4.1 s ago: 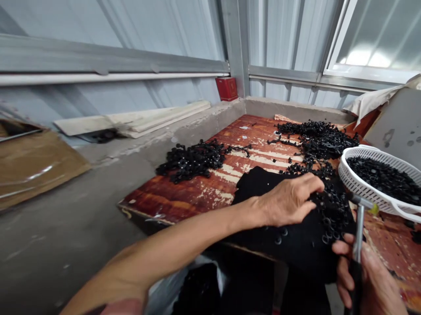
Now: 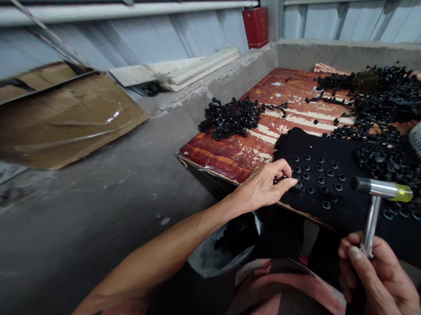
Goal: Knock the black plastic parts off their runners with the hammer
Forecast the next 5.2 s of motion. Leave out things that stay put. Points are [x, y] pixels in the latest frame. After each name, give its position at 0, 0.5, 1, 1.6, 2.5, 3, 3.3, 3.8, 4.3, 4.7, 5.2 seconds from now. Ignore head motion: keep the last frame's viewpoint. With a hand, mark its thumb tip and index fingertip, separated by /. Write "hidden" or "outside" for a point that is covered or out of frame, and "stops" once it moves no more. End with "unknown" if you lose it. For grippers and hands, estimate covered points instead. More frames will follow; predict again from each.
small hammer with yellow and black faces: hidden hidden [353, 226] [345, 217] [334, 206] [357, 221] [336, 207] [370, 228] [348, 210] [331, 206] [365, 223]
left hand: [295, 181]/[288, 183] [293, 181]/[287, 183] [294, 180]/[287, 182] [294, 181]/[288, 181] [294, 182]/[288, 182] [294, 183]/[288, 184] [293, 182]/[288, 183] [294, 182]/[288, 183] [286, 180]/[286, 185] [285, 178]/[286, 184] [282, 178]/[279, 185]

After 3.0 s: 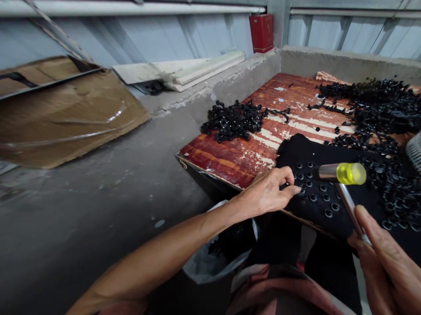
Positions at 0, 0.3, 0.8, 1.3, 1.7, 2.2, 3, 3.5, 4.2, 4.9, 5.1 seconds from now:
small hammer with yellow and black faces: [361, 232] [338, 216] [372, 239] [351, 220] [334, 215] [367, 233] [314, 237] [319, 241] [315, 248] [367, 259] [366, 260]
black plastic runner with parts: [288, 186] [288, 186] [289, 186] [293, 190] [294, 189] [286, 192] [287, 247] [294, 255] [285, 256] [295, 217] [299, 218]
left hand: [297, 190]/[290, 190] [296, 190]/[290, 190] [296, 189]/[290, 190] [288, 187]/[289, 192] [287, 185]/[288, 191] [287, 185]/[283, 193] [284, 239]/[283, 248] [301, 256]/[292, 259] [291, 250]/[289, 246] [307, 193]/[303, 187] [312, 194]/[303, 188]
right hand: [360, 250]/[362, 215] [352, 252]/[343, 215] [360, 249]/[356, 213] [354, 245]/[348, 209] [354, 253]/[343, 215] [349, 250]/[348, 217] [300, 238]/[296, 230] [305, 244]/[299, 254] [301, 250]/[296, 242] [349, 257]/[345, 250] [346, 256]/[341, 251]

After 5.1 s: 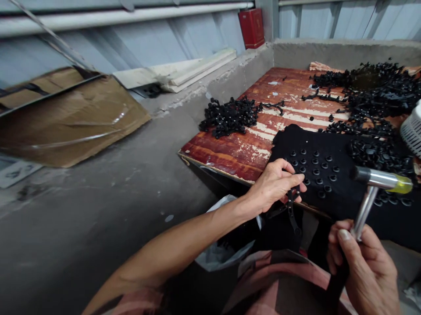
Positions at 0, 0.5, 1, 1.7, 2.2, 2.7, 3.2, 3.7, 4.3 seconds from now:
small hammer with yellow and black faces: [356, 233] [336, 215] [329, 209] [323, 205] [329, 203] [340, 218] [350, 229] [355, 238] [352, 238]
black plastic runner with parts: [292, 199] [305, 224] [305, 224] [299, 226] [296, 222] [305, 211] [294, 196] stops
left hand: [304, 177]/[295, 173] [317, 210]/[318, 208] [312, 226]/[304, 216] [309, 215]/[300, 207] [312, 212]/[301, 198] [309, 189]/[295, 180] [300, 178]/[291, 172] [303, 180]/[294, 175] [303, 180]/[294, 175]
right hand: [338, 230]/[334, 227] [319, 211]/[319, 211] [315, 208]/[312, 207] [308, 206]/[306, 207] [316, 203]/[314, 201] [324, 216]/[318, 209] [336, 228]/[330, 225] [340, 237]/[336, 233] [340, 237]/[334, 234]

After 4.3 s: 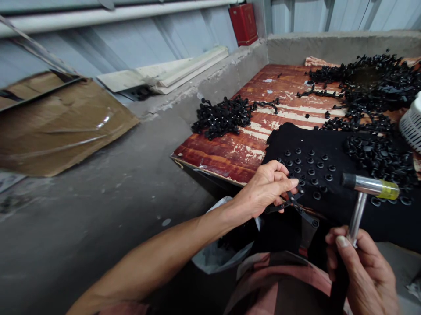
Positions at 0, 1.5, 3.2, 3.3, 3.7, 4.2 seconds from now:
small hammer with yellow and black faces: [351, 240] [347, 239] [357, 216] [359, 208] [348, 218] [342, 214]
left hand: [298, 181]/[288, 176] [299, 182]/[288, 177] [298, 181]/[291, 176] [298, 182]/[291, 176] [296, 183]/[290, 174] [283, 194]/[283, 178]
right hand: [337, 239]/[332, 235] [332, 239]/[328, 236] [358, 234]/[349, 195] [361, 232]/[353, 193] [349, 232]/[338, 195] [323, 211]/[322, 208]

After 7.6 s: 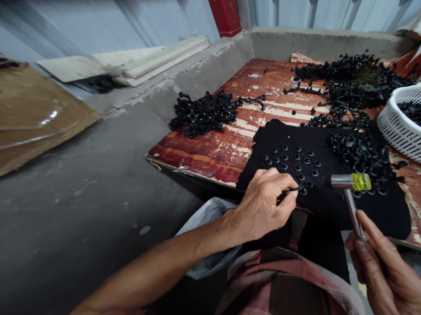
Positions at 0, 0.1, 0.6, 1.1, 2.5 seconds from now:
small hammer with yellow and black faces: [359, 234] [358, 236] [353, 236] [350, 234] [347, 234]
right hand: [355, 247]/[360, 218] [354, 247]/[359, 219] [350, 249]/[354, 220] [347, 246]/[352, 218] [344, 244]/[347, 218]

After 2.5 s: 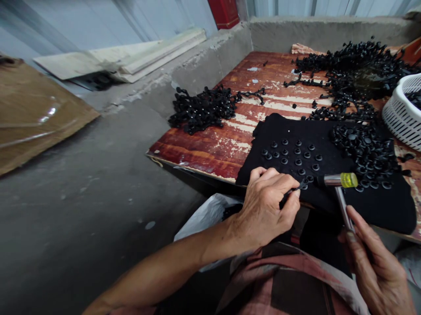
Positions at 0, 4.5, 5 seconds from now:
small hammer with yellow and black faces: [349, 229] [352, 220] [336, 232]
black plastic runner with parts: [289, 193] [294, 192] [293, 172]
left hand: [294, 191]/[299, 193] [297, 190]/[300, 195] [292, 179]/[297, 166]
right hand: [346, 239]/[349, 212] [360, 251]/[348, 216] [319, 237]/[322, 213]

